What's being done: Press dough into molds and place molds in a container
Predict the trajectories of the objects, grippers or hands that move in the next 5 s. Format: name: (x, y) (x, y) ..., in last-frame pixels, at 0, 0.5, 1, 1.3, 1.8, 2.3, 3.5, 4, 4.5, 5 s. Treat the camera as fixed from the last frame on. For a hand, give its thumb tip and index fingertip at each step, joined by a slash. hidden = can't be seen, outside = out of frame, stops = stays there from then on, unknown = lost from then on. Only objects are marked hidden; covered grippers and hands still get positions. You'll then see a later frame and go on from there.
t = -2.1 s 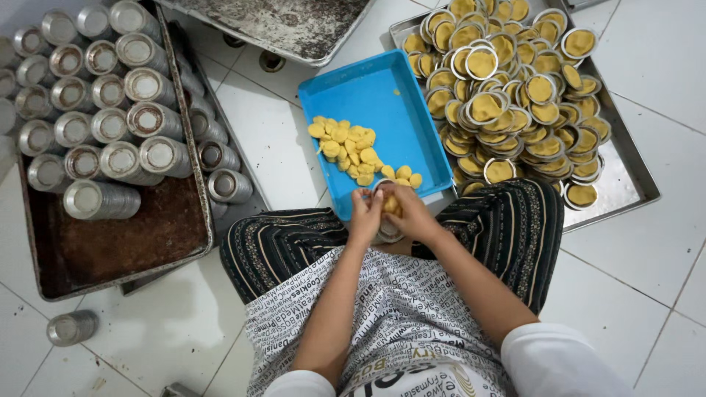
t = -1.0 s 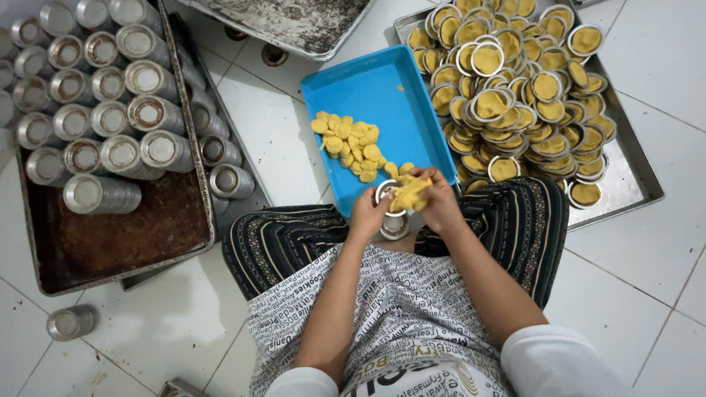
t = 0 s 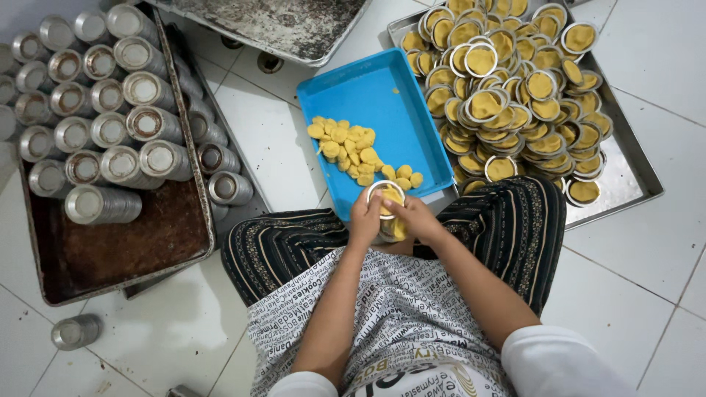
small round metal mold: (385, 200) (435, 148) (503, 102) (503, 102) (503, 102) (503, 102) hidden hidden hidden hidden
small round metal mold: (389, 230) (389, 230) (389, 230) (392, 222) (390, 207) (387, 204) (512, 102) stops
small round metal mold: hidden hidden hidden hidden (394, 228) (394, 228) (394, 228) (387, 210) (383, 195) (389, 202)
handful of yellow dough: (399, 228) (450, 177) (464, 141) (429, 173) (402, 199) (413, 216) (481, 133) (404, 184) (398, 195) (404, 216)
left hand: (380, 192)/(382, 185) (394, 193)/(392, 186) (382, 217)/(383, 210) (379, 211)/(376, 210) (392, 197)/(384, 196) (391, 197)/(386, 193) (385, 217)/(384, 207) (381, 205)/(377, 205) (385, 194)/(375, 189) (384, 197)/(380, 187)
right hand: (384, 202)/(387, 208) (443, 147)/(436, 159) (473, 134)/(471, 134) (435, 178)/(443, 160) (388, 208)/(390, 183) (396, 197)/(393, 200) (488, 114)/(499, 113) (408, 182)/(407, 171) (388, 204)/(394, 185) (389, 197)/(389, 199)

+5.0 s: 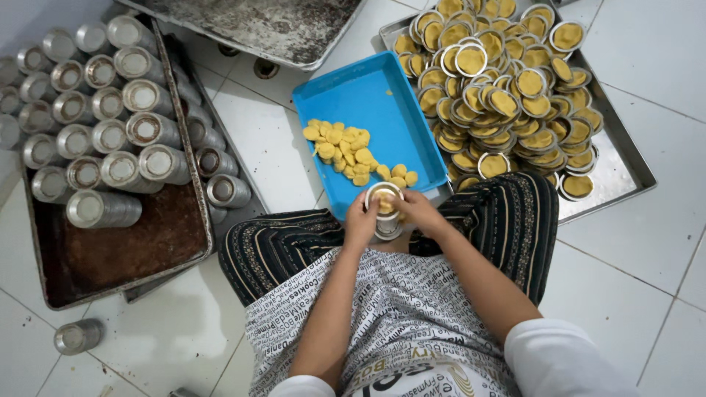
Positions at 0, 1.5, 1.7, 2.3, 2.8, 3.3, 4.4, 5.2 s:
small round metal mold: (384, 201) (469, 109) (501, 91) (505, 92) (505, 92) (505, 92) hidden hidden
small round metal mold: (387, 227) (387, 227) (387, 227) (381, 199) (373, 194) (386, 200) (488, 92) (486, 94)
handful of yellow dough: (400, 216) hidden hidden (390, 198) (414, 197) (401, 221) hidden (411, 173)
left hand: (379, 196)/(376, 187) (386, 207)/(385, 201) (383, 215)/(382, 207) (371, 192)/(368, 198) (367, 191)/(368, 186) (388, 196)/(379, 193) (382, 221)/(373, 218) (378, 209)/(373, 207)
right hand: (385, 197)/(385, 199) (467, 113)/(470, 124) (492, 95)/(505, 110) (388, 204)/(384, 187) (419, 191)/(413, 183) (387, 200)/(386, 201) (491, 89)/(503, 93) (407, 178)/(416, 168)

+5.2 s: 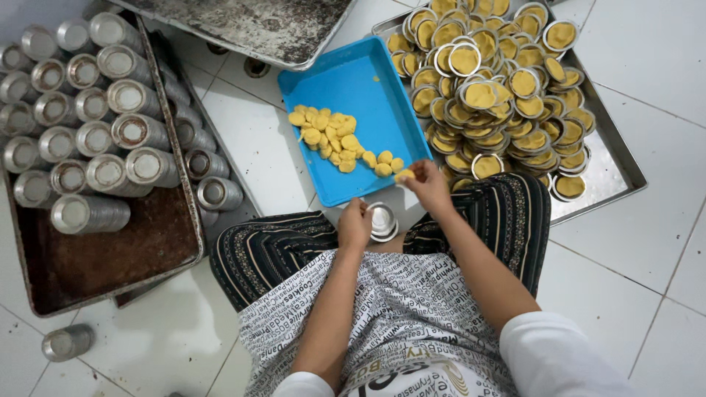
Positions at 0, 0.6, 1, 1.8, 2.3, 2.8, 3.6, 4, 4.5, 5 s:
small round metal mold: (379, 218) (380, 222) (380, 221) (384, 203) (393, 156) (480, 84) stops
small round metal mold: hidden hidden hidden (383, 225) (383, 225) (383, 225) (371, 198) (365, 196) (376, 200) (444, 139)
handful of yellow dough: (405, 175) (385, 194) (388, 188) (383, 202) (393, 157) (480, 84) stops
handful of yellow dough: (383, 163) (383, 163) (383, 163) (383, 163) (383, 163) (383, 163) (380, 174) (379, 199) (386, 231) (388, 212)
left hand: (371, 211)/(367, 209) (368, 213)/(368, 210) (374, 215)/(371, 214) (387, 198)/(382, 187) (368, 185)/(367, 180) (378, 206)/(382, 199) (364, 197)/(358, 203) (365, 196)/(358, 192) (382, 202)/(372, 185) (375, 215)/(378, 207)
right hand: (400, 180)/(409, 170) (387, 198)/(393, 189) (389, 191)/(397, 184) (383, 191)/(383, 192) (397, 164)/(399, 153) (425, 116)/(424, 89) (385, 184)/(382, 169) (380, 189)/(391, 180) (380, 197)/(378, 206) (448, 139)/(458, 145)

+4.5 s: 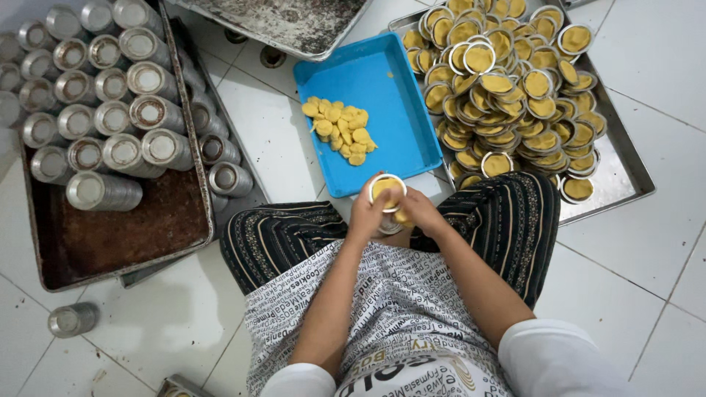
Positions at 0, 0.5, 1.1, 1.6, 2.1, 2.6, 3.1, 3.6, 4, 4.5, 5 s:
small round metal mold: (387, 192) (456, 135) (461, 133) (461, 133) (461, 133) hidden hidden hidden hidden hidden hidden
small round metal mold: (390, 223) (390, 223) (386, 193) (388, 197) (391, 191) (465, 135) (467, 140) (467, 140) (467, 140) (467, 140) hidden
small round metal mold: hidden hidden (390, 220) (390, 220) (390, 220) (390, 220) (382, 197) (390, 195) (393, 199) (419, 155) (469, 125)
handful of yellow dough: (400, 216) (401, 200) (402, 182) (406, 212) (411, 208) (406, 196) (402, 183) (392, 195) (394, 200) (419, 156) (469, 126)
left hand: (394, 193)/(384, 176) (384, 209)/(387, 201) (381, 192)/(374, 197) (384, 188)/(383, 189) (384, 185)/(384, 182) (379, 210)/(381, 202) (379, 200)/(372, 198) (382, 182)/(383, 180) (389, 187)/(389, 184) (386, 184)/(382, 174) (377, 208)/(375, 204)
right hand: (391, 189)/(388, 198) (460, 136)/(470, 143) (398, 189)/(401, 178) (392, 182)/(389, 185) (396, 196)/(396, 198) (470, 142)/(492, 132) (404, 188)/(406, 174) (387, 190)/(385, 186) (391, 188)/(392, 195) (427, 162)/(426, 148) (470, 133)/(487, 124)

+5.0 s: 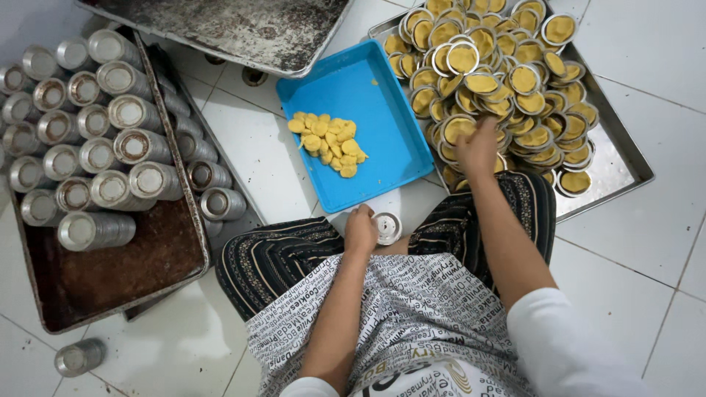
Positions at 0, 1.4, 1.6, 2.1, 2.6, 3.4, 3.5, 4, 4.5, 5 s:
blue plastic tray: (354, 125) (354, 125) (354, 125) (354, 125) (354, 125) (349, 123) (350, 123) (302, 133) (344, 146) (336, 155)
small round metal mold: (385, 228) (415, 171) (467, 117) (478, 91) hidden hidden hidden hidden hidden hidden
left hand: (374, 219)/(371, 215) (382, 197)/(381, 186) (376, 195)/(379, 189) (382, 191)/(384, 188) (381, 193)/(380, 190) (342, 187)/(338, 180) (341, 191)/(337, 183) (340, 192)/(337, 186) (340, 194)/(335, 189) (358, 217)/(357, 220)
right hand: (461, 137)/(477, 127) (420, 170)/(423, 154) (478, 121)/(484, 106) (445, 140)/(444, 104) (478, 99)/(493, 80) (352, 214)/(351, 200) (350, 209)/(349, 198) (363, 191)/(357, 190) (423, 179)/(423, 175) (361, 166)/(375, 141)

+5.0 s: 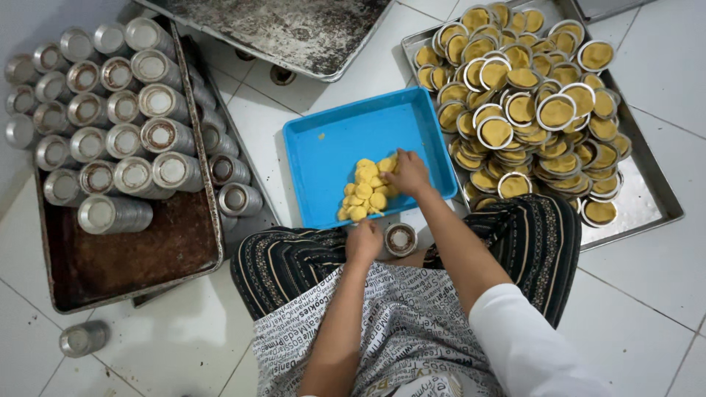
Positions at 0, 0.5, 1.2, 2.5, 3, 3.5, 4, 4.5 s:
small round metal mold: (400, 238) (400, 238) (400, 238) (387, 206) (382, 208) (378, 209) (393, 218) (400, 217)
handful of yellow dough: (388, 165) (395, 181) (417, 190) (401, 210) (392, 214) (392, 220) (399, 221) (403, 223)
left hand: (376, 226)/(374, 229) (377, 227)/(371, 224) (388, 235)/(385, 227) (385, 206)/(379, 201) (375, 204)/(372, 201) (375, 202)/(374, 205) (392, 203)/(391, 201) (404, 213)/(392, 201)
right hand: (383, 174)/(398, 151) (396, 193)/(406, 172) (420, 188)/(425, 175) (416, 205)/(417, 197) (395, 216)/(405, 206) (397, 213)/(395, 211) (393, 219)/(396, 223) (405, 205)/(399, 217)

